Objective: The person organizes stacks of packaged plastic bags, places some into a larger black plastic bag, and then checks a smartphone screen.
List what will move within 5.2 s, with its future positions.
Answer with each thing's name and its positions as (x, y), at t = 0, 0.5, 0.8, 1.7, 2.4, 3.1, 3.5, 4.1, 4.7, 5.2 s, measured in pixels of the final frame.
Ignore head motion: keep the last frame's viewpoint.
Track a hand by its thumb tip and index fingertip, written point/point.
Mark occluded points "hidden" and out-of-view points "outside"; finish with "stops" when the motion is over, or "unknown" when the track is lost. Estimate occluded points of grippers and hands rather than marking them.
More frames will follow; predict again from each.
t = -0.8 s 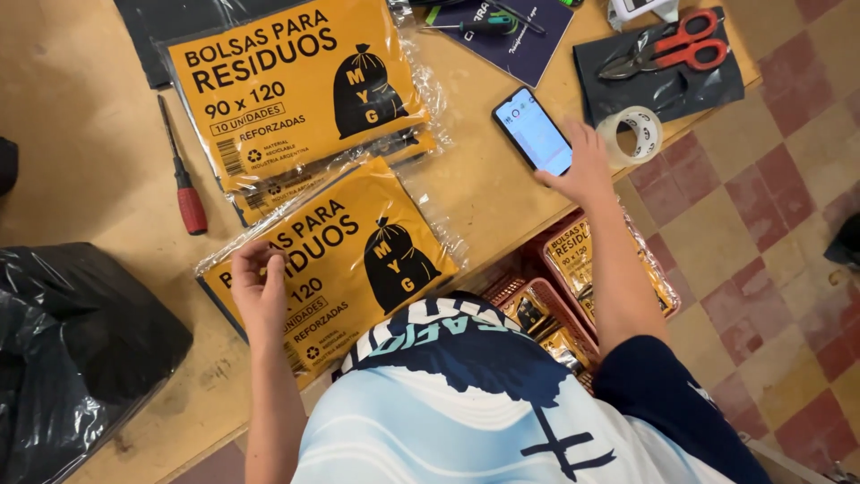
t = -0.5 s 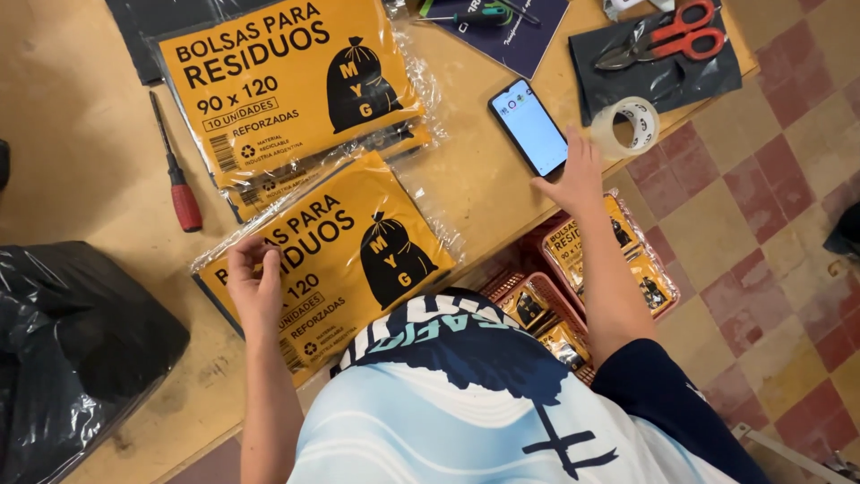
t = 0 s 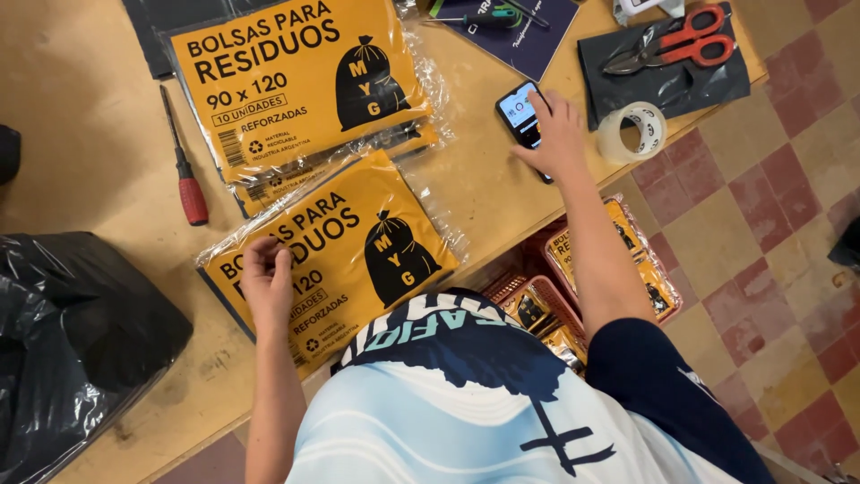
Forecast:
stack of yellow packaged trash bags: (301, 86) (301, 86) (301, 86) (301, 86) (301, 86) (301, 86) (302, 81) (311, 92) (382, 87) (348, 214)
left hand: (283, 252)/(276, 240) (282, 254)/(276, 243) (279, 253)/(273, 242) (278, 253)/(274, 242) (276, 254)/(273, 243) (277, 248)/(274, 239) (223, 152)/(206, 149) (238, 132)/(249, 159) (375, 47)/(329, 75) (260, 359)/(264, 348)
right hand: (510, 152)/(532, 92) (516, 132)/(530, 126) (518, 138)/(534, 118) (528, 173)/(553, 126) (515, 153)/(540, 107) (514, 148)/(550, 97) (396, 108)/(414, 71) (407, 106)/(416, 86) (397, 103)/(391, 105) (466, 118)/(463, 113)

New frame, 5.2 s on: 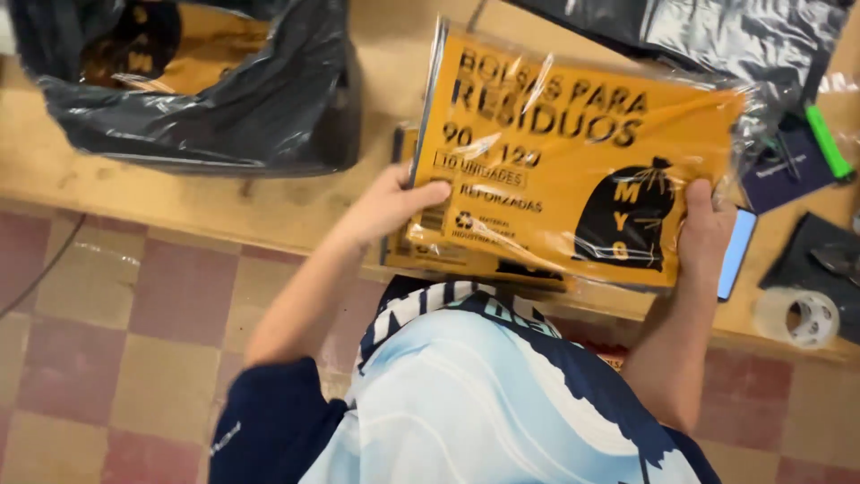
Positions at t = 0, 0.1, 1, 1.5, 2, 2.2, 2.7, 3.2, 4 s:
stack of yellow packaged trash bags: (571, 168) (535, 193) (494, 205) (472, 210) (482, 188) (458, 175) (449, 174) (456, 172) (471, 178)
left hand: (464, 199)/(464, 197) (437, 213)/(437, 218) (400, 236)/(377, 210) (401, 209)/(382, 200) (406, 191)/(389, 173) (393, 193)/(377, 180) (389, 192)/(359, 162) (435, 213)/(430, 161) (437, 212)/(431, 161)
right hand: (696, 181)/(688, 178) (657, 185)/(655, 190) (601, 217)/(604, 222) (521, 209)/(559, 229) (578, 230)/(589, 218) (562, 212)/(561, 213) (539, 194)/(538, 219) (537, 196)/(537, 218) (566, 247)/(580, 253)

